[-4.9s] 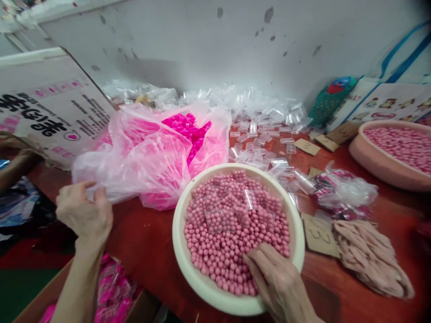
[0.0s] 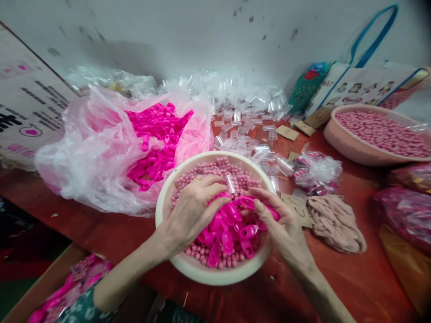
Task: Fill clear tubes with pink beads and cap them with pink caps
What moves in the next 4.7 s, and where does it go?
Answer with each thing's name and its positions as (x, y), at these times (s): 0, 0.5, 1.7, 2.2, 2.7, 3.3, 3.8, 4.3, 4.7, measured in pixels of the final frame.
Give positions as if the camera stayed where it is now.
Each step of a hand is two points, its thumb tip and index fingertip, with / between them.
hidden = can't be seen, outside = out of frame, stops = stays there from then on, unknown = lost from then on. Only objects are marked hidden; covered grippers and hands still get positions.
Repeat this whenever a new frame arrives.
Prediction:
translucent plastic bag of pink caps: (128, 149) (136, 145) (133, 132) stops
pink cap: (269, 211) (269, 220) (275, 193) (275, 194) (269, 191) (253, 185) (238, 195) (237, 197) (236, 198)
clear tube of pink beads: hidden hidden hidden (258, 194) (257, 195) (240, 189) (227, 198) (229, 204) (229, 206)
left hand: (230, 198)/(235, 191) (150, 197)/(114, 188) (204, 176)/(206, 174) (250, 202)/(254, 200) (251, 202)/(262, 205) (247, 200)/(247, 189) (239, 206)/(244, 201) (241, 210)/(248, 205) (240, 210)/(244, 205)
right hand: (257, 203)/(251, 190) (256, 215)/(254, 201) (280, 195)/(276, 186) (279, 198)/(274, 191) (271, 201)/(271, 187) (248, 199)/(257, 177) (257, 212)/(244, 190) (252, 212)/(242, 196) (241, 220)/(239, 195)

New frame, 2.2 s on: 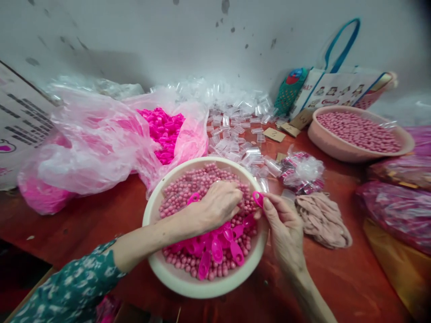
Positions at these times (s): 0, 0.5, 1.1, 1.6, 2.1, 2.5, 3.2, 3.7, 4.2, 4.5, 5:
pink cap: (259, 199) (254, 196) (237, 193) (223, 204) (223, 206) (222, 207) (216, 199) (213, 199) (205, 205) (128, 201) (117, 219)
clear tube of pink beads: (244, 199) (244, 201) (224, 197) (213, 208) (216, 213) (216, 215) (211, 215) (208, 212) (203, 220) (133, 217) (117, 230)
left hand: (237, 208)/(241, 205) (238, 208)/(249, 210) (231, 208)/(231, 196) (224, 214)/(228, 208) (227, 218)/(233, 212) (225, 218)/(229, 213) (216, 209)/(220, 205) (213, 212)/(213, 186) (211, 210)/(213, 198) (140, 206)/(124, 193) (132, 206)/(124, 198)
right hand: (265, 202)/(260, 195) (257, 205)/(257, 191) (233, 206)/(241, 183) (242, 218)/(226, 198) (237, 219)/(225, 205) (226, 228)/(222, 203) (217, 225)/(222, 190) (203, 231)/(211, 192) (189, 239)/(208, 216) (226, 205)/(226, 180) (220, 218)/(225, 222)

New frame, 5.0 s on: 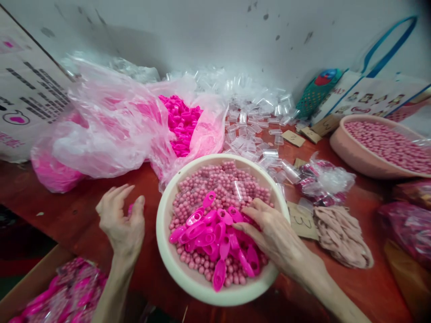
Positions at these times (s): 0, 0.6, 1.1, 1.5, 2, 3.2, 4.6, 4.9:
pink cap: hidden (258, 213) (273, 197) (282, 198) (270, 206) (264, 220) (257, 215) (250, 213)
clear tube of pink beads: hidden hidden (260, 199) (268, 205) (257, 217) (250, 224) (250, 230) (245, 227)
left hand: (147, 197)/(139, 188) (231, 196)/(245, 184) (256, 204)/(255, 213) (270, 218)/(269, 197) (257, 222)/(263, 214) (254, 232)/(266, 224) (255, 231)/(257, 223) (250, 228)/(251, 225)
right hand: (240, 222)/(244, 226) (260, 222)/(257, 218) (274, 208)/(268, 201) (276, 208)/(271, 205) (285, 212)/(269, 195) (275, 234)/(261, 202) (237, 237)/(257, 222) (236, 231)/(254, 229)

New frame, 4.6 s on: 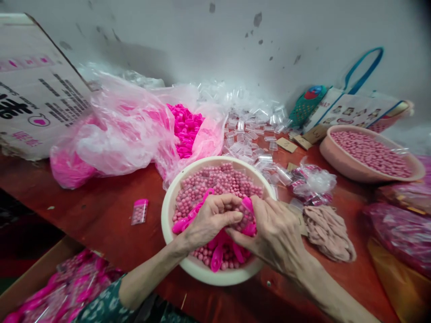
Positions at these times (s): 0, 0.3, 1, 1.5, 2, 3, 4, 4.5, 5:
pink cap: (249, 205) (243, 203) (246, 205) (248, 205) (247, 206) (246, 202) (240, 197) (243, 196) (237, 200)
clear tube of pink beads: (242, 216) (238, 215) (238, 216) (239, 214) (238, 213) (237, 206) (232, 204) (233, 201) (231, 208)
left hand: (246, 216)/(248, 211) (242, 214)/(243, 213) (244, 208)/(247, 209) (242, 203)/(244, 208) (243, 202)/(243, 210) (245, 207)/(243, 210) (241, 201)/(241, 202) (240, 200)/(241, 201) (240, 204)/(240, 205)
right hand: (232, 223)/(249, 211) (231, 218)/(246, 217) (257, 223)/(246, 195) (262, 221)/(249, 199) (261, 223)/(247, 198) (255, 209)/(244, 197) (252, 210)/(241, 192) (241, 203)/(240, 182) (225, 214)/(232, 196)

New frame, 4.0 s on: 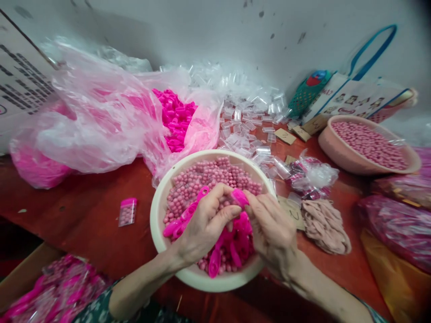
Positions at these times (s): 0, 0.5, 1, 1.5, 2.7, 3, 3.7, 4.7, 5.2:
pink cap: (240, 197) (243, 196) (236, 200) (186, 180) (152, 195) stops
clear tube of pink beads: (230, 206) (232, 203) (229, 209) (182, 202) (143, 205) stops
pink cap: hidden hidden hidden hidden hidden hidden (241, 192) (232, 197) (232, 193)
clear tube of pink beads: hidden hidden hidden hidden (223, 193) (221, 187) (217, 193) (222, 206) (222, 203)
left hand: (241, 204)/(241, 204) (240, 202)/(241, 203) (239, 207)/(240, 207) (180, 187)/(183, 175) (225, 204)/(229, 178) (227, 195)/(228, 187) (222, 200)/(224, 192) (230, 209)/(231, 209) (229, 208)/(231, 207)
right hand: (254, 212)/(241, 193) (241, 206)/(240, 182) (223, 217)/(230, 196) (249, 203)/(245, 190) (238, 198)/(233, 197) (236, 202)/(237, 188) (246, 203)/(237, 192) (250, 212)/(232, 191) (243, 202)/(231, 190)

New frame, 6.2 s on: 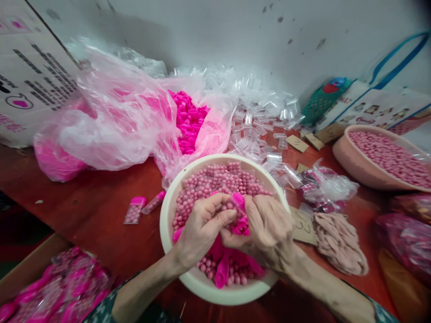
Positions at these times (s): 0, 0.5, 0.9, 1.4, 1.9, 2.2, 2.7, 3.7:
pink cap: (238, 202) (253, 202) (232, 205) (231, 213) (238, 212) (239, 208) (235, 209) (226, 211)
clear tube of pink beads: (229, 209) (240, 210) (222, 215) (219, 219) (227, 220) (230, 218) (227, 220) (221, 227)
left hand: (238, 211)/(239, 212) (237, 205)/(243, 191) (240, 220)/(243, 198) (235, 223)/(236, 202) (242, 221)/(242, 201) (244, 215)/(245, 205) (238, 214)/(237, 202) (234, 217)/(237, 212)
right hand: (228, 222)/(238, 207) (236, 217)/(252, 197) (226, 229)/(233, 201) (246, 236)/(225, 211) (256, 237)/(240, 209) (228, 243)/(240, 219) (230, 240)/(239, 209) (220, 233)/(234, 226)

